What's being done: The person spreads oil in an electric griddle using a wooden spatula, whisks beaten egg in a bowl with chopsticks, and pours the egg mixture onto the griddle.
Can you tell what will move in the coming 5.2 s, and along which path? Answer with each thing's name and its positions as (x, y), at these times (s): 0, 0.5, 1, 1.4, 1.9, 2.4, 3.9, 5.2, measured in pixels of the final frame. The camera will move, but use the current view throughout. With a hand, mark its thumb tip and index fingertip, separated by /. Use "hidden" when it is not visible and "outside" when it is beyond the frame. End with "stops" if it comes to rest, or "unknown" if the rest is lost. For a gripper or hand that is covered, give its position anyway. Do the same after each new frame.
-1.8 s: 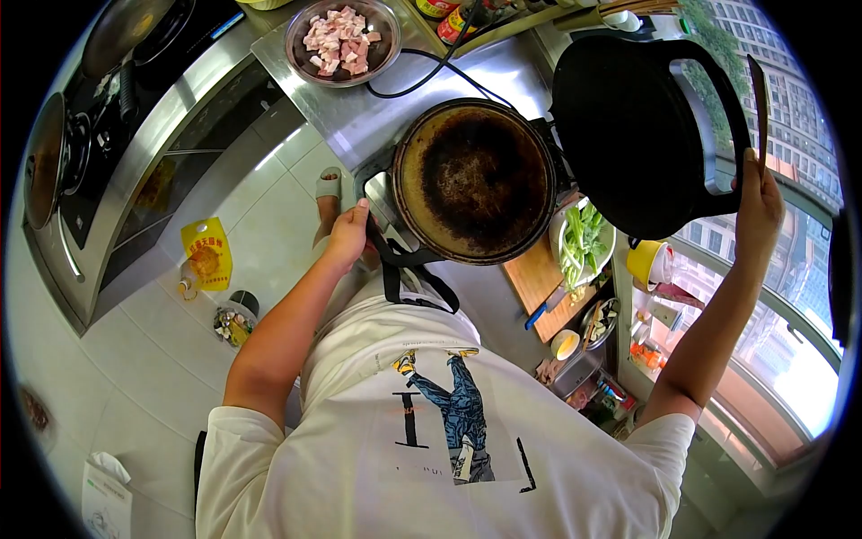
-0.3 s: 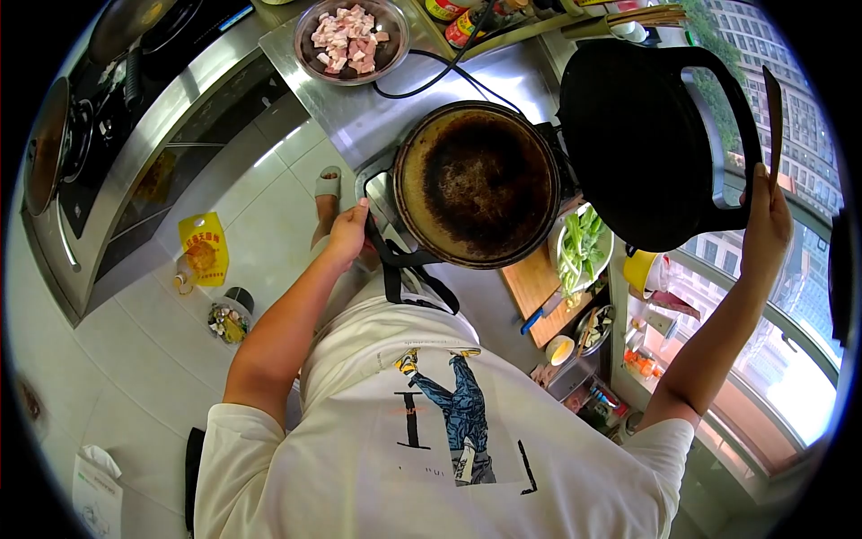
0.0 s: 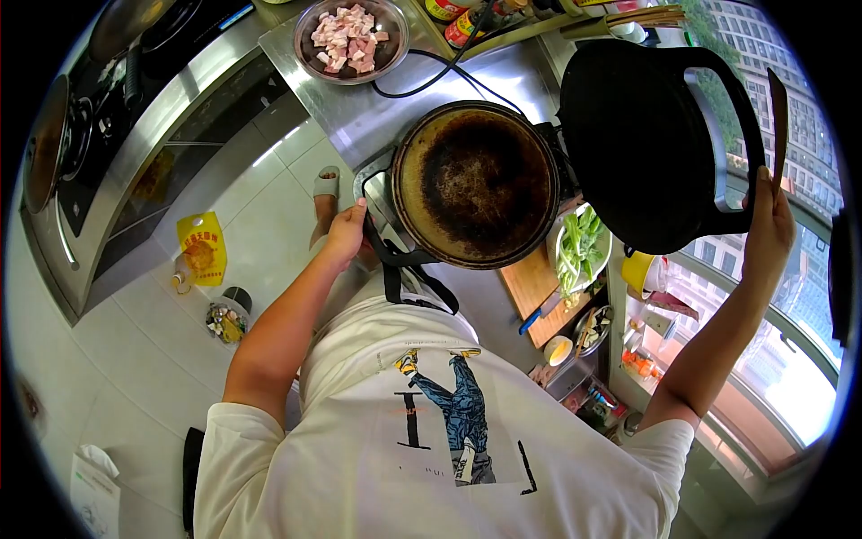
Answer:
wooden spatula: (780, 132) (784, 130) (783, 127) (783, 127) (784, 127) (784, 129) (797, 143) (801, 186)
right hand: (759, 170)/(750, 188) (763, 170)/(754, 184) (763, 168)/(754, 188) (763, 167)/(752, 187) (764, 168)/(753, 188) (764, 170)/(753, 186) (771, 185)/(763, 192) (767, 214)/(756, 218)

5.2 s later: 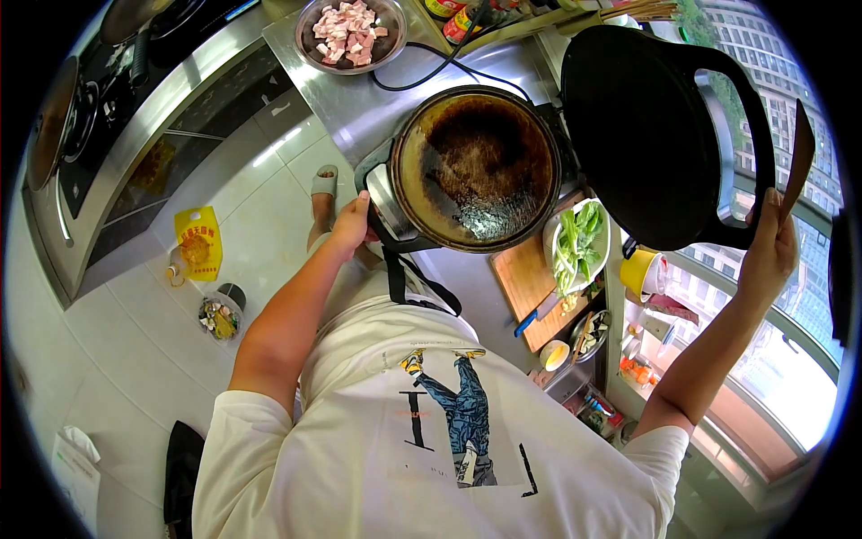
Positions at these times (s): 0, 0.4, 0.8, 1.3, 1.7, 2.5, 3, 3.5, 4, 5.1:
black electric griddle with hinged lid: (478, 168) (482, 166) (483, 167) (485, 169) (487, 169) (490, 170) (487, 170) (486, 170) (487, 170) (498, 170)
wooden spatula: (799, 162) (790, 173) (782, 182) (773, 198) (765, 202) (760, 209) (752, 208) (743, 207) (725, 203) (717, 194)
left hand: (365, 191)/(376, 211) (367, 189)/(380, 208) (369, 189)/(381, 209) (370, 188)/(381, 207) (372, 187)/(382, 206) (366, 181)/(379, 189) (366, 178)/(380, 188) (365, 177)/(382, 188) (364, 175)/(380, 184) (364, 149)/(378, 169)
right hand: (767, 192)/(757, 200) (759, 201)/(751, 202) (751, 208)/(741, 209) (743, 219)/(734, 218) (738, 222)/(726, 226) (733, 226)/(721, 234) (728, 225)/(718, 232) (720, 224)/(712, 233) (707, 221)/(703, 221) (701, 216)/(695, 215)

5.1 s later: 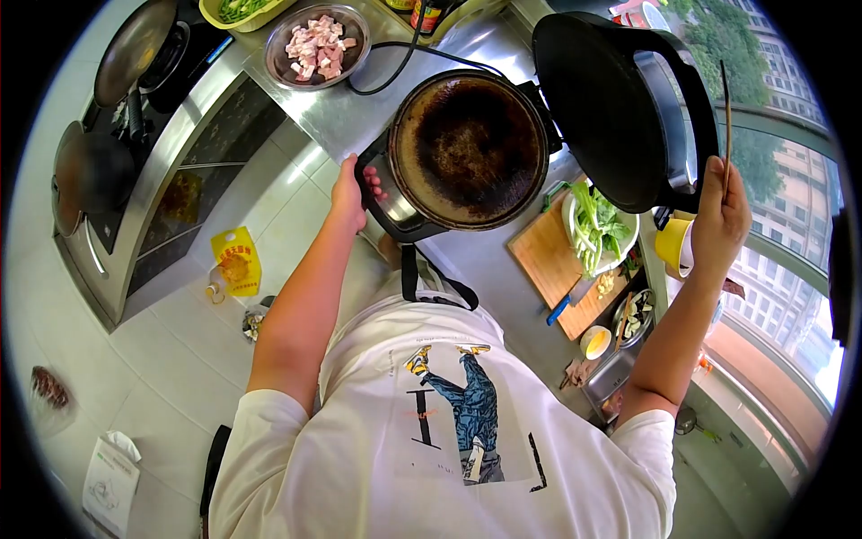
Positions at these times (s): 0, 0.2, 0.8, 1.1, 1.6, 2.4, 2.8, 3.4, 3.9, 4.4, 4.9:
black electric griddle with hinged lid: (471, 150) (472, 150) (471, 150) (471, 149) (481, 148) (491, 153) (517, 156) (541, 154) (545, 153) stops
wooden spatula: (729, 131) (731, 128) (734, 100) (751, 151) (746, 227) (726, 253) (723, 226) (724, 205) (725, 205) (720, 206) (717, 205)
left hand: (354, 154)/(372, 171) (353, 154)/(371, 170) (362, 146)/(371, 166) (361, 142)/(369, 162) (361, 137)/(368, 159) (363, 140)/(373, 165) (385, 128)/(396, 156) (412, 114)/(423, 147) unknown
right hand: (714, 161)/(708, 162) (715, 158)/(708, 160) (718, 131)/(711, 142) (722, 172)/(710, 185) (720, 229)/(702, 245) (700, 250)/(687, 263) (699, 231)/(689, 245) (700, 215)/(689, 234) (700, 216)/(689, 235) (695, 217)/(685, 225) (693, 217)/(685, 221)

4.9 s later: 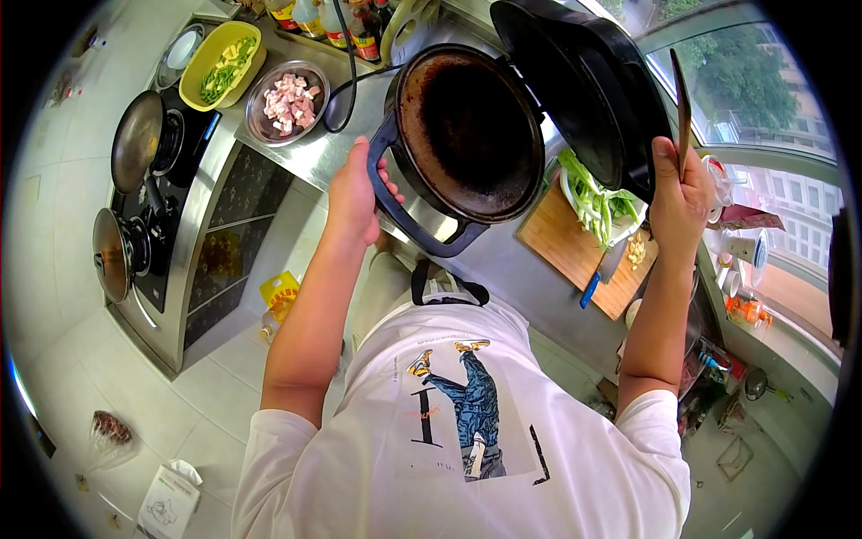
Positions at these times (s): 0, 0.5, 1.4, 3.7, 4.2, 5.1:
black electric griddle with hinged lid: (470, 133) (481, 129) (494, 124) (494, 125) (493, 126) (473, 131)
left hand: (361, 138)/(383, 162) (372, 128)/(394, 153) (386, 116)/(411, 139) (393, 121)/(417, 136) (393, 123)/(415, 138) (364, 142)/(386, 155)

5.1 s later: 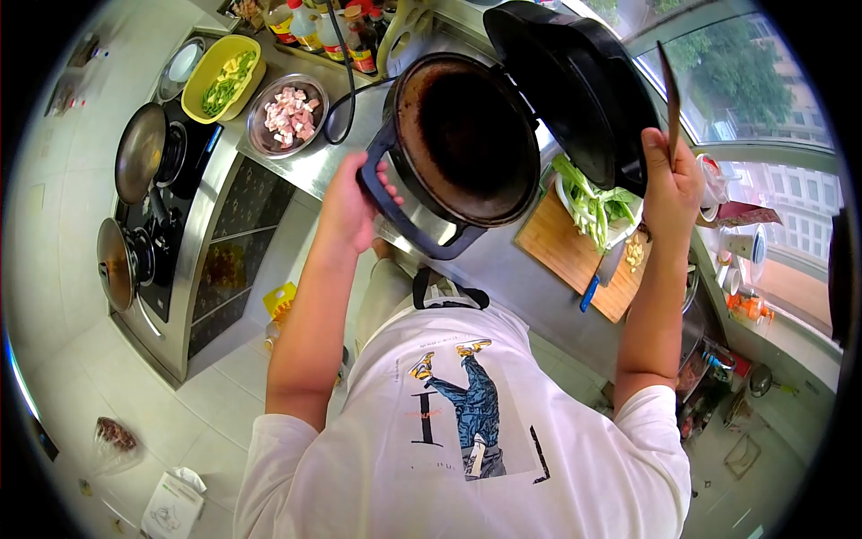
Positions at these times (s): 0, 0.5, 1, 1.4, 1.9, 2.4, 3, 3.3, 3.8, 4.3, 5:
black electric griddle with hinged lid: (466, 140) (423, 157) (417, 158) (422, 150) (435, 135) (437, 130) (454, 141) stops
wooden spatula: (672, 105) (707, 53) outside outside outside outside (521, 123) (532, 136) (536, 155) (478, 123) (494, 169)
left hand: (362, 154)/(384, 165) (337, 188)/(353, 194) (343, 185)/(356, 191) (350, 183)/(361, 192) (360, 183)/(372, 191) (360, 182)/(372, 192) (364, 180)/(370, 195) (369, 179)/(372, 192) (374, 186)/(376, 200) stops
right hand: (647, 129)/(647, 146) (673, 77)/(669, 82) (653, 25)/(655, 41) outside/(659, 6) outside outside (549, 150)/(545, 137) (544, 160)/(544, 154) (547, 180)/(549, 181) (486, 150)/(491, 135) (481, 185)/(486, 187)

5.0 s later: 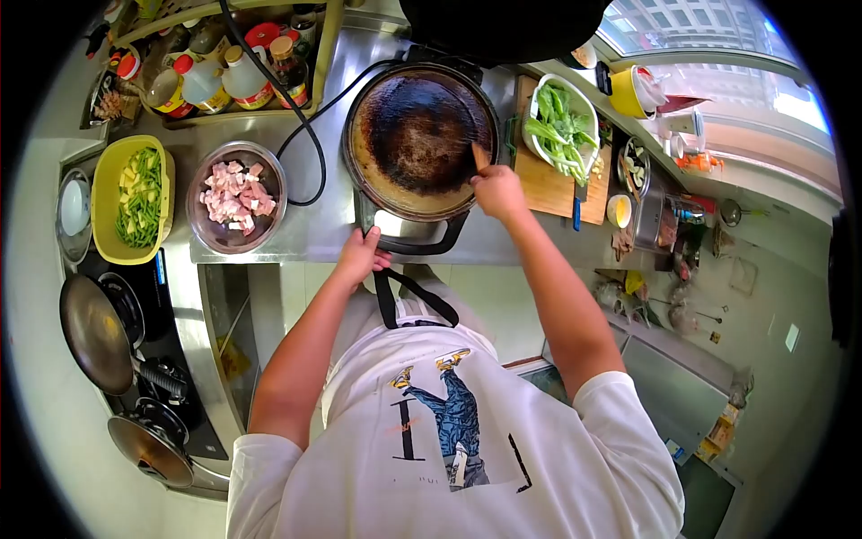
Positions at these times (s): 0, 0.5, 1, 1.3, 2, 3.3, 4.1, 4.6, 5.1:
wooden spatula: (480, 156) (471, 123) (471, 215) (436, 171) (437, 143) (472, 165) (444, 168) (443, 148) (458, 128)
right hand: (477, 177)/(477, 176) (468, 142)/(472, 140) (489, 238)/(485, 221) (466, 199)/(457, 182) (452, 172)/(448, 154) (505, 183)/(493, 169) (473, 192)/(461, 177) (472, 169)/(461, 153) (478, 147)/(468, 132)

